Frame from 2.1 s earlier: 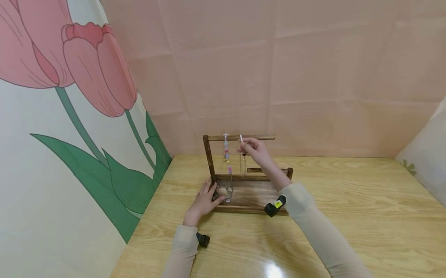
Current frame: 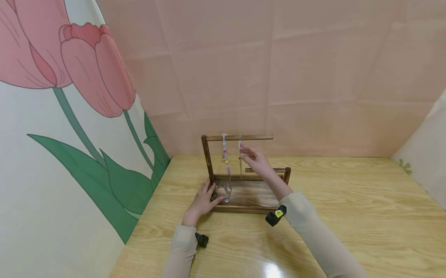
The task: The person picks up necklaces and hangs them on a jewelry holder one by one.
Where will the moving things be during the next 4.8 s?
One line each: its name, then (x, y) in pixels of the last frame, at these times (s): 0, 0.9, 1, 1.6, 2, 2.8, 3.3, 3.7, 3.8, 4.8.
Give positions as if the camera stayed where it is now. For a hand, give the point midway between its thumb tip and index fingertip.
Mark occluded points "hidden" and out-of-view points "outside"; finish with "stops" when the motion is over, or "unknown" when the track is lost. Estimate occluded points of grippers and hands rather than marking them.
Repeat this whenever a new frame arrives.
right hand: (249, 150) (245, 156) (244, 157) (242, 162) (240, 164) (236, 171) (236, 175) (236, 178) (236, 179) (235, 185)

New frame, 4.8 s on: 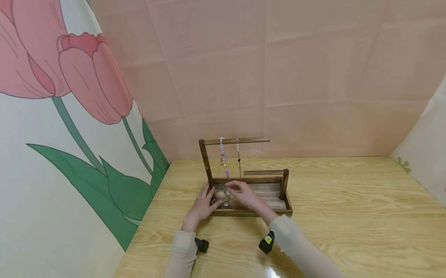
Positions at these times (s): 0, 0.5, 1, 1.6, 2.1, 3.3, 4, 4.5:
right hand: (234, 188) (235, 191) (235, 194) (234, 197) (233, 200) (236, 202) stops

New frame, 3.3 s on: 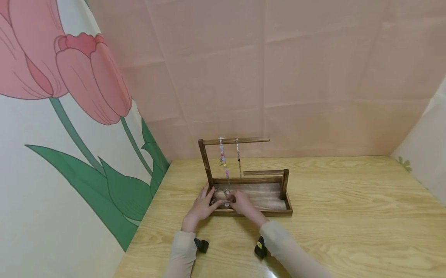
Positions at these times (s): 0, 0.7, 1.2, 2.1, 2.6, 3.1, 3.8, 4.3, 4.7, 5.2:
right hand: (236, 202) (237, 203) (238, 201) (236, 201) (234, 197) (237, 193) (236, 191) (236, 189) (234, 186) (231, 180)

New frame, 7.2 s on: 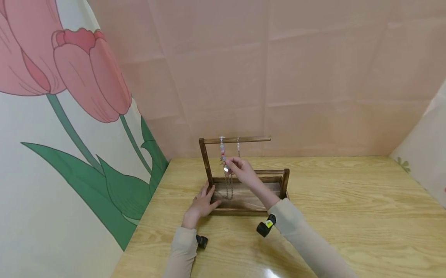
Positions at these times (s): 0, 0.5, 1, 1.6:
silver chain necklace with round pendant: (229, 180) (230, 178) (231, 176) (233, 172)
right hand: (233, 162) (234, 159) (235, 155) (237, 151)

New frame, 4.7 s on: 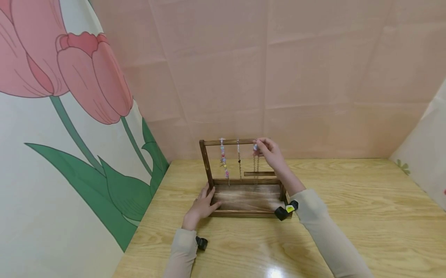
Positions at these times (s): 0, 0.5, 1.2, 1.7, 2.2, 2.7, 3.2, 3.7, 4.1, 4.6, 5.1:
silver chain necklace with round pendant: (256, 164) (260, 164) (266, 164) (270, 164) (271, 163) (273, 161) (272, 159) (272, 154) (271, 155) (269, 155) (265, 156)
right hand: (263, 142) (269, 141) (274, 141) (279, 140) (281, 139) (281, 138) (280, 135) (281, 132) (278, 132) (276, 132) (273, 134)

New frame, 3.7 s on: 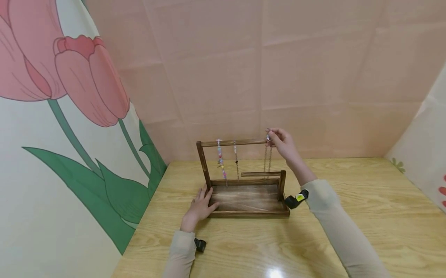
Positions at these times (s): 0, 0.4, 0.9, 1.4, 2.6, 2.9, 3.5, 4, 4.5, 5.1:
silver chain necklace with round pendant: (268, 154) (267, 154) (265, 154) (261, 155) (259, 158) (257, 158) (256, 159) (253, 160) stops
right hand: (276, 132) (273, 132) (271, 133) (269, 134) (265, 136) (263, 136) (261, 137) (260, 140) (260, 142) (259, 146)

